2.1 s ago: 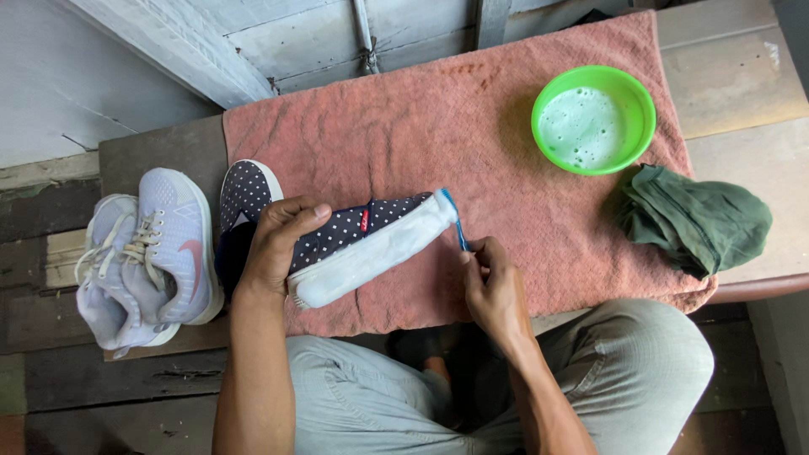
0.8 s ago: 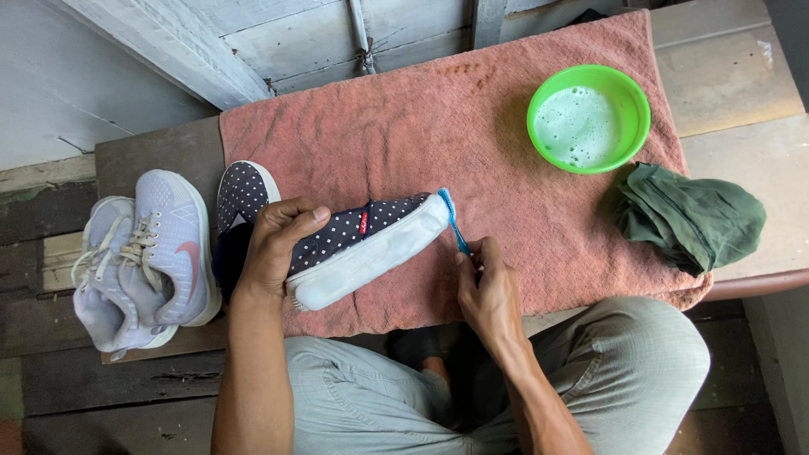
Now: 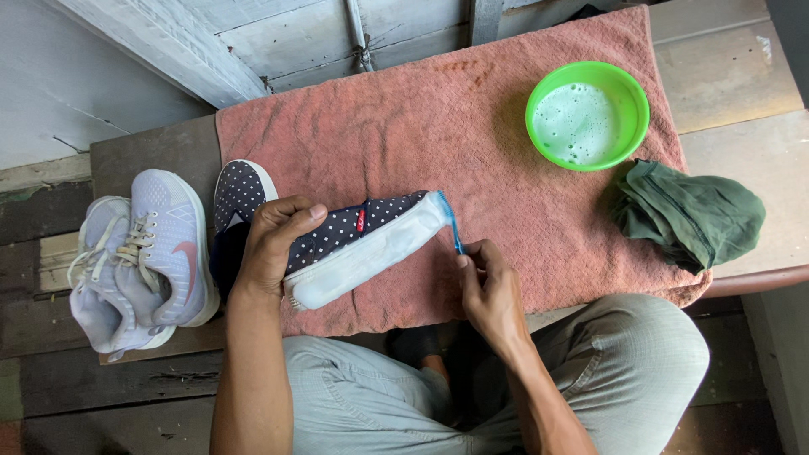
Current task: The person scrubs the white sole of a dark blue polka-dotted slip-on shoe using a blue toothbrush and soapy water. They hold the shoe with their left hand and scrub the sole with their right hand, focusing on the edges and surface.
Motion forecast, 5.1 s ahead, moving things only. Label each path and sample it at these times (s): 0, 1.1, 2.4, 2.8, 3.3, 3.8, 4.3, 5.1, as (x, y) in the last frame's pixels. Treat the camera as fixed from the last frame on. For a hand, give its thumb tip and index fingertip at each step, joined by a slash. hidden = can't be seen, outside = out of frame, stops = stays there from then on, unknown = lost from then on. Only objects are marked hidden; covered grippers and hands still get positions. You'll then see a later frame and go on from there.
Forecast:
dark blue polka-dot slip-on shoe: (356, 244) (354, 243) (361, 248) (364, 251) (369, 254) (382, 248) stops
blue toothbrush: (456, 238) (452, 246) (452, 260) (442, 265) (440, 272) (441, 280) (442, 273) (448, 280)
left hand: (324, 213)/(318, 227) (322, 213)/(321, 221) (332, 210)/(321, 234) (337, 212)/(322, 243) (344, 213)/(325, 249) (365, 191)/(342, 235) (368, 191)/(358, 229) (366, 188)/(351, 228)
right hand: (464, 258)/(459, 255) (458, 264)/(452, 262) (462, 284)/(459, 280) (452, 286)/(449, 279) (451, 296)/(448, 290) (453, 306)/(451, 307) (453, 301)/(449, 298) (461, 307)/(457, 291)

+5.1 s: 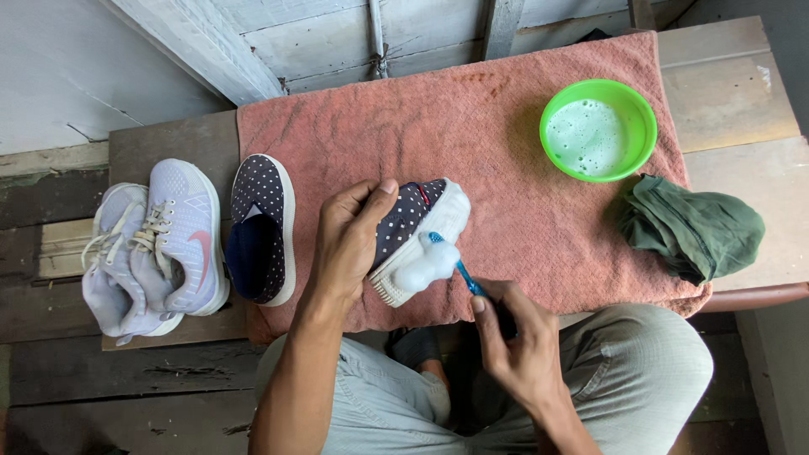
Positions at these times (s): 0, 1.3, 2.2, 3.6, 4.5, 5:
blue toothbrush: (465, 276) (498, 277) (474, 308) (479, 295) (437, 283) (453, 268)
left hand: (393, 182)/(376, 219) (393, 178)/(379, 216) (409, 177)/(396, 218) (400, 179)/(387, 224) (370, 192)/(349, 227) (371, 193)/(353, 227)
right hand: (477, 301)/(472, 287) (508, 300)/(510, 283) (488, 329)/(492, 304) (490, 315)/(489, 303) (448, 301)/(446, 298) (462, 286)/(459, 283)

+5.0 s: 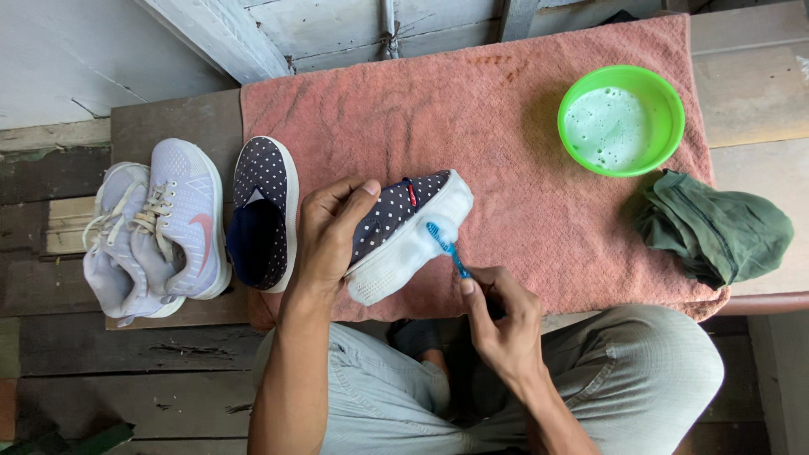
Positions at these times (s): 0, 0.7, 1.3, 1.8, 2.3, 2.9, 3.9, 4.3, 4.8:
dark blue polka-dot slip-on shoe: (401, 233) (399, 230) (390, 230) (385, 232) (383, 233) (386, 232) (374, 226) (371, 224) (367, 219)
blue toothbrush: (459, 264) (447, 271) (455, 254) (447, 260) (445, 261) (455, 254) (468, 230) (462, 232) (467, 222)
left hand: (376, 183)/(356, 219) (376, 178)/(348, 216) (362, 188)/(352, 216) (357, 191)/(349, 218) (358, 195)/(354, 215) (366, 198)/(364, 211) (344, 195)/(343, 202) (337, 199)/(336, 205) (333, 188)/(329, 197)
right hand: (468, 284)/(465, 279) (455, 291)/(453, 285) (461, 273)/(461, 274) (450, 275)/(452, 277) (447, 273)/(446, 274) (460, 269)/(458, 269) (474, 252)/(473, 247) (466, 252)/(466, 252) (472, 242)/(471, 238)

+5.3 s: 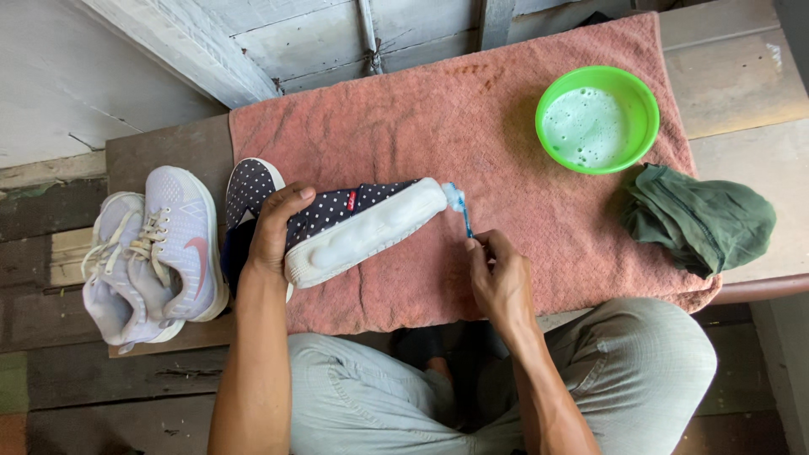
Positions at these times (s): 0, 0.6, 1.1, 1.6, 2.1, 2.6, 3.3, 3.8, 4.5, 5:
dark blue polka-dot slip-on shoe: (356, 227) (374, 224) (379, 228) (380, 229) (383, 232) (385, 229) (386, 225) stops
blue toothbrush: (468, 226) (429, 239) (425, 259) (417, 279) (444, 252) (410, 302) (425, 266) (451, 218) (414, 261) (429, 246)
left hand: (324, 195)/(319, 204) (337, 181)/(338, 195) (338, 190)/(350, 198) (339, 192)/(339, 203) (345, 190)/(344, 207) (347, 192)/(342, 210) (345, 187)/(357, 196) (345, 188)/(355, 190) (337, 187)/(345, 190) (329, 201)/(349, 193)
right hand: (472, 244)/(470, 246) (428, 268)/(425, 255) (431, 282)/(432, 268) (424, 297)/(423, 282) (449, 271)/(446, 260) (402, 310)/(401, 293) (427, 280)/(425, 275) (448, 241)/(445, 237) (419, 278)/(415, 273) (434, 269)/(431, 260)

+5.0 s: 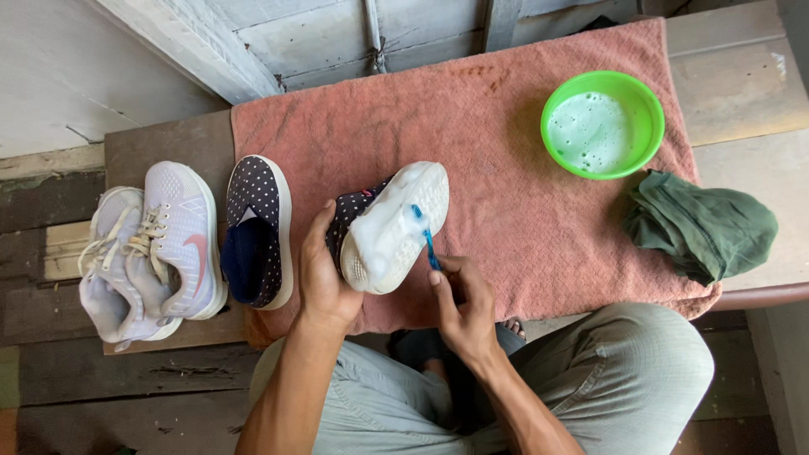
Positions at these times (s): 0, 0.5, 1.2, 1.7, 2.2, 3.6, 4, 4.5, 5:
dark blue polka-dot slip-on shoe: (387, 225) (389, 228) (392, 230) (399, 236) (388, 230) (411, 241) stops
blue toothbrush: (431, 250) (418, 282) (441, 243) (444, 271) (454, 293) (446, 312) (437, 323) (468, 296) (454, 309)
left hand: (331, 204)/(351, 197) (335, 204)/(352, 202) (344, 200)/(349, 206) (358, 205)/(365, 219) (345, 191)/(347, 209) (380, 207)/(380, 226) (382, 210)/(383, 231) (381, 211)/(382, 234) (376, 209)/(376, 232)
right hand: (436, 274)/(433, 264) (424, 299)/(419, 286) (447, 265)/(444, 257) (447, 282)/(444, 266) (463, 307)/(457, 286) (478, 322)/(472, 302) (470, 334)/(463, 313) (495, 309)/(494, 292) (490, 321)/(483, 304)

